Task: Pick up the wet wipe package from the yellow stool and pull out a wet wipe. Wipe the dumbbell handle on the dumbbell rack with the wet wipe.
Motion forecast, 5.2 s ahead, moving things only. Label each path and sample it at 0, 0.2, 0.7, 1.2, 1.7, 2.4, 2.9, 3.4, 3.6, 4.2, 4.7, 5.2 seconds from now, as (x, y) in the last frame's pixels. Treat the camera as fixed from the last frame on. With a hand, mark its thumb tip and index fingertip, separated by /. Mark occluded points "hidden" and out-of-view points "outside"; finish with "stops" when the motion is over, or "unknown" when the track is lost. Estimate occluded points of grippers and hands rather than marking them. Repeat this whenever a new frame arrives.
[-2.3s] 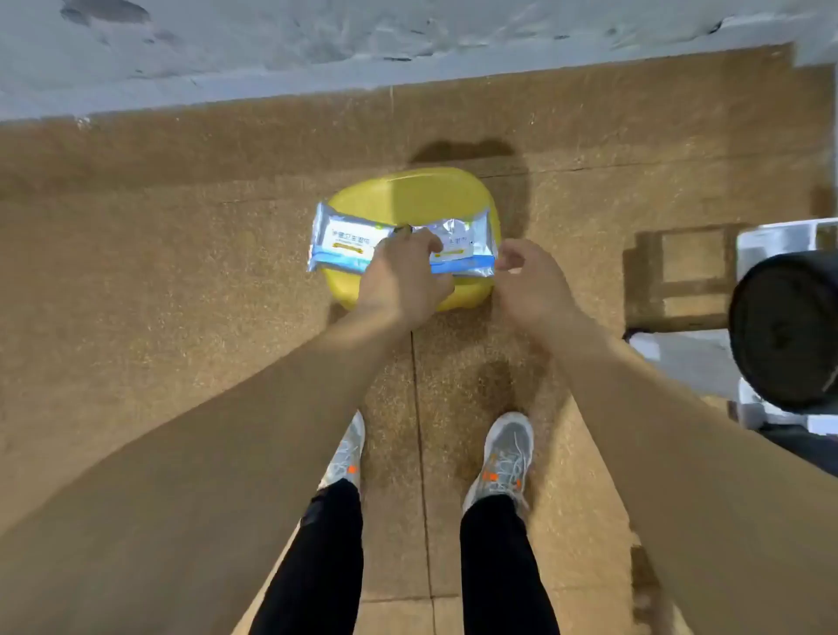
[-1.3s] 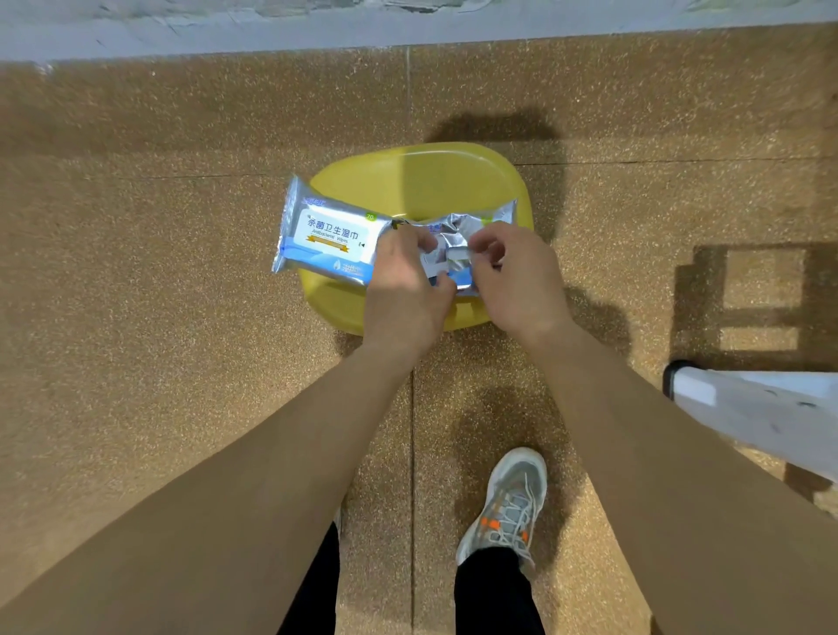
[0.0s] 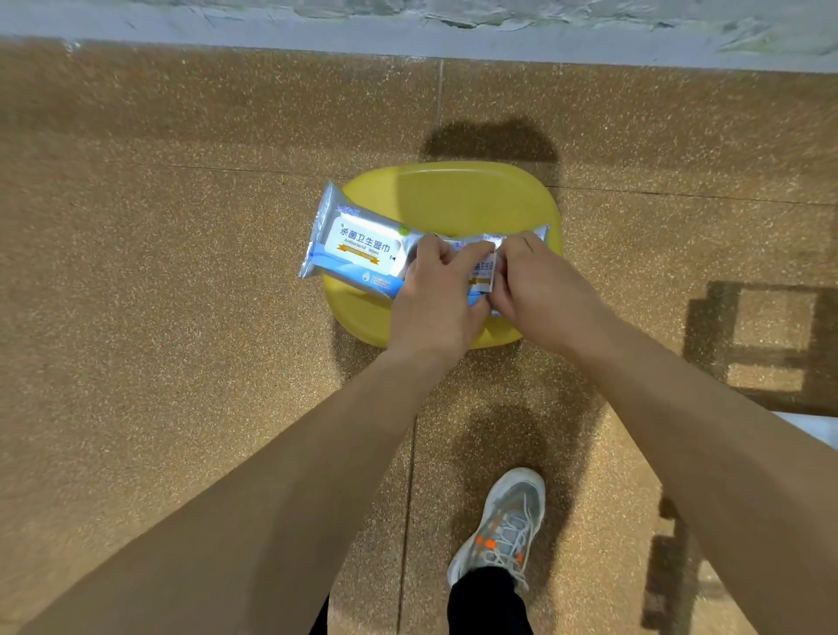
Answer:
white wet wipe: hidden hidden (476, 269) (520, 283) (577, 302) (526, 325) (533, 327) (548, 343) (559, 338) outside hidden hidden
left hand: (484, 294)/(485, 240) (485, 289)/(486, 241) (475, 282)/(478, 249) (486, 293)/(485, 248) (488, 295)/(484, 247) (510, 343)/(510, 269) (523, 335)/(518, 270) (537, 349)/(525, 270) (540, 340)/(527, 269) outside unknown
right hand: (490, 265)/(500, 267) (494, 267)/(503, 265) (494, 265)/(503, 262) (499, 268)/(506, 282) (646, 263)/(649, 270) (514, 325)/(503, 266) (525, 327)/(514, 261) (539, 339)/(542, 259) (545, 328)/(558, 255) outside unknown

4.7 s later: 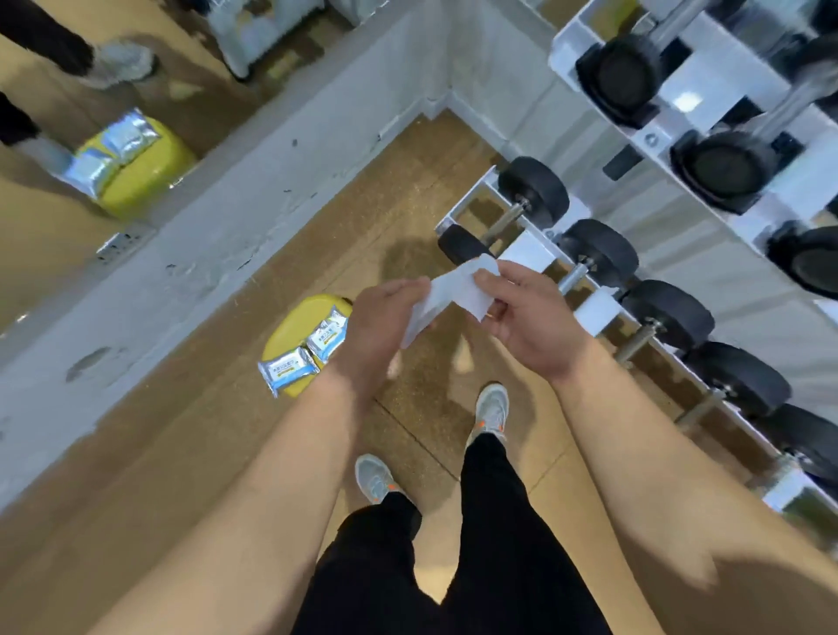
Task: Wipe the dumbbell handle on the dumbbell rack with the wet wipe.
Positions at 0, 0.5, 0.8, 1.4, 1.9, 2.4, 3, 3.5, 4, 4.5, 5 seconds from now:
white wet wipe: (452, 289) (670, 223) (762, 181) (813, 88) outside outside outside (684, 17) (699, 1) (690, 7) (686, 9)
left hand: (427, 282)/(433, 289) (652, 204)/(652, 188) (721, 115)/(756, 123) outside/(809, 74) outside outside outside (668, 11)/(651, 16) outside outside outside
right hand: (477, 277)/(462, 275) (673, 173)/(652, 202) (792, 171)/(784, 163) outside/(825, 42) outside outside outside (724, 12)/(724, 7) (706, 12)/outside (705, 28)/(696, 5) (698, 17)/(688, 13)

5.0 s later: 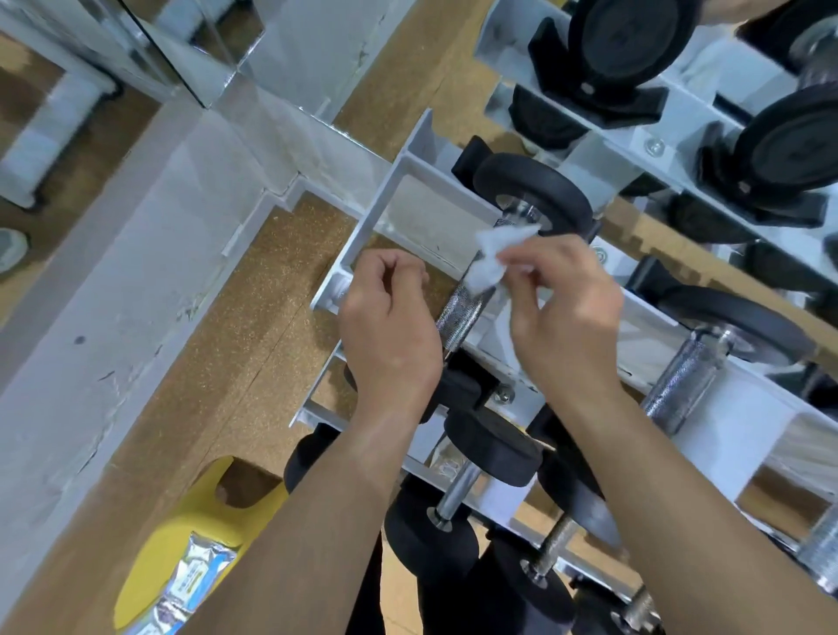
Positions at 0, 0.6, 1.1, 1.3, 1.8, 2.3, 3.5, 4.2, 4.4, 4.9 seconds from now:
white wet wipe: (496, 254) (488, 243) (461, 267) (499, 234) (500, 231) (485, 235) (497, 292) (484, 260) (477, 242) (468, 255)
left hand: (401, 264)/(425, 271) (384, 260)/(420, 274) (375, 266)/(410, 275) (381, 267)/(410, 274) (379, 269)/(409, 278) (384, 270)/(412, 281) (402, 267)/(432, 284) (485, 299)/(488, 271) (445, 247)/(460, 238) (444, 265)/(452, 274)
right hand: (517, 268)/(500, 259) (506, 258)/(496, 240) (502, 278)/(472, 269) (528, 263)/(503, 252) (533, 244)/(515, 237) (525, 248)/(503, 235) (500, 300)/(504, 294) (509, 297)/(494, 266) (514, 322)/(524, 289) (503, 311)/(520, 284)

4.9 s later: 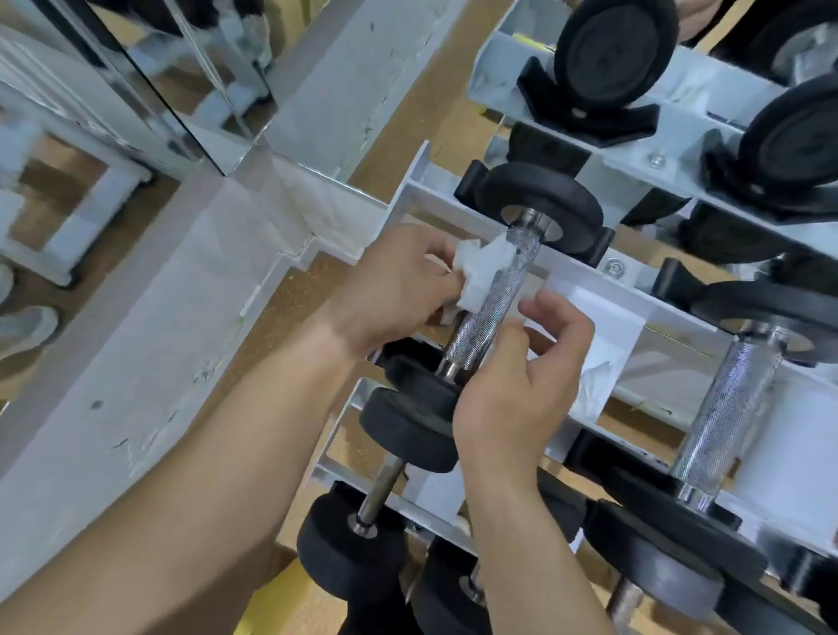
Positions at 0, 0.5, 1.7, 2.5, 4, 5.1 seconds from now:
white wet wipe: (479, 270) (501, 251) (504, 257) (528, 261) (482, 311) (528, 340)
left hand: (454, 283)/(464, 290) (484, 267)/(493, 269) (529, 251)/(503, 256) (519, 247)/(497, 281) (479, 334)/(449, 345) (513, 362)/(499, 356)

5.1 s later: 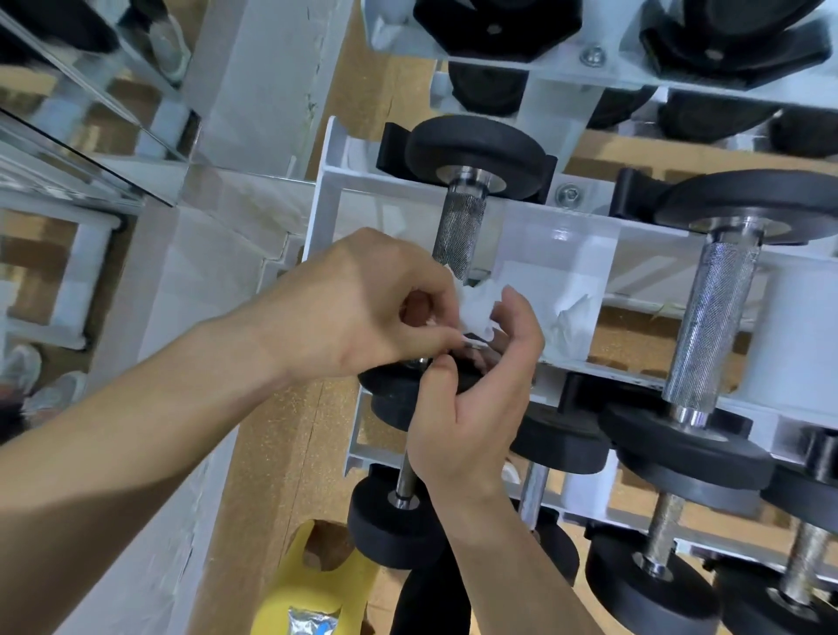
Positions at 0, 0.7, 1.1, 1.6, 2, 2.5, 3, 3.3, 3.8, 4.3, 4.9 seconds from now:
white wet wipe: (475, 306) (500, 206) (492, 255) (483, 308) (475, 222) (414, 307) (426, 275) (416, 267) (432, 223) (432, 313) (421, 342)
left hand: (465, 333)/(451, 331) (479, 206)/(475, 196) (456, 332)/(447, 336) (469, 292)/(459, 294) (458, 217)/(450, 217) (415, 306)/(408, 301) (412, 309)/(425, 309) (411, 293)/(434, 290) (425, 222)/(433, 207) (427, 304)/(435, 300) (406, 335)/(419, 332)
right hand: (450, 352)/(498, 290) (447, 356)/(488, 294) (450, 359)/(504, 300) (443, 358)/(505, 302) (448, 362)/(498, 307) (450, 366)/(489, 303) (465, 336)/(473, 290) (429, 212)/(452, 257) (474, 196)/(441, 217) (484, 246)/(470, 233) (499, 253)/(486, 242)

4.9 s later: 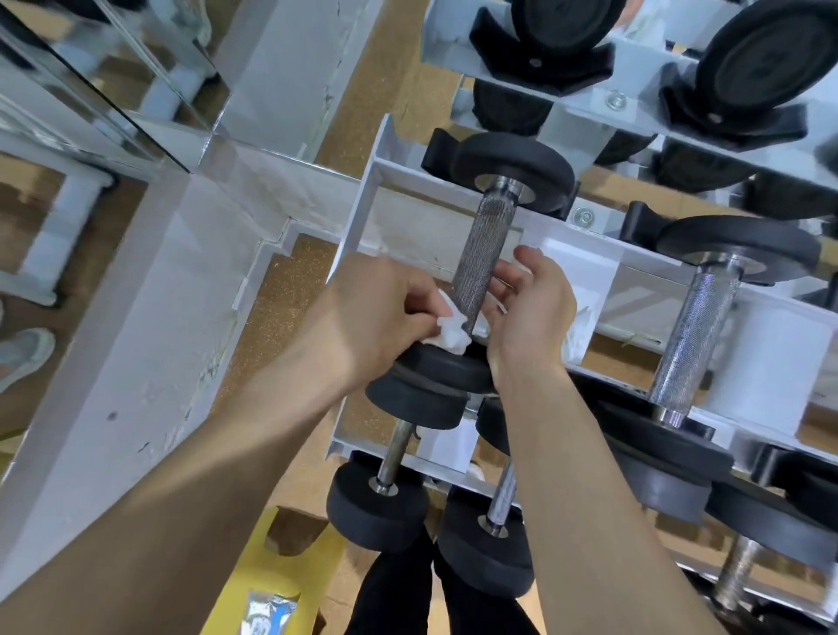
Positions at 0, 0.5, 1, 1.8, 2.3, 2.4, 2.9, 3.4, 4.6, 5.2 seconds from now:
white wet wipe: (449, 327) (444, 268) (510, 234) (513, 229) (497, 219) (492, 219) (492, 205) (485, 293) outside (719, 346)
left hand: (435, 319)/(448, 317) (431, 289)/(445, 292) (506, 220)/(496, 213) (413, 266)/(431, 251) (387, 252)/(432, 251) (392, 251)/(436, 253) (408, 252)/(436, 250) (517, 295)/(499, 259) outside/(831, 409) (680, 298)/(656, 263)
right hand: (523, 258)/(510, 248) (518, 256)/(504, 249) (520, 264)/(505, 251) (530, 226)/(528, 210) (503, 235)/(500, 216) (502, 239)/(500, 227) (509, 219)/(502, 211) (504, 327)/(483, 325) outside (772, 370)/(783, 320)

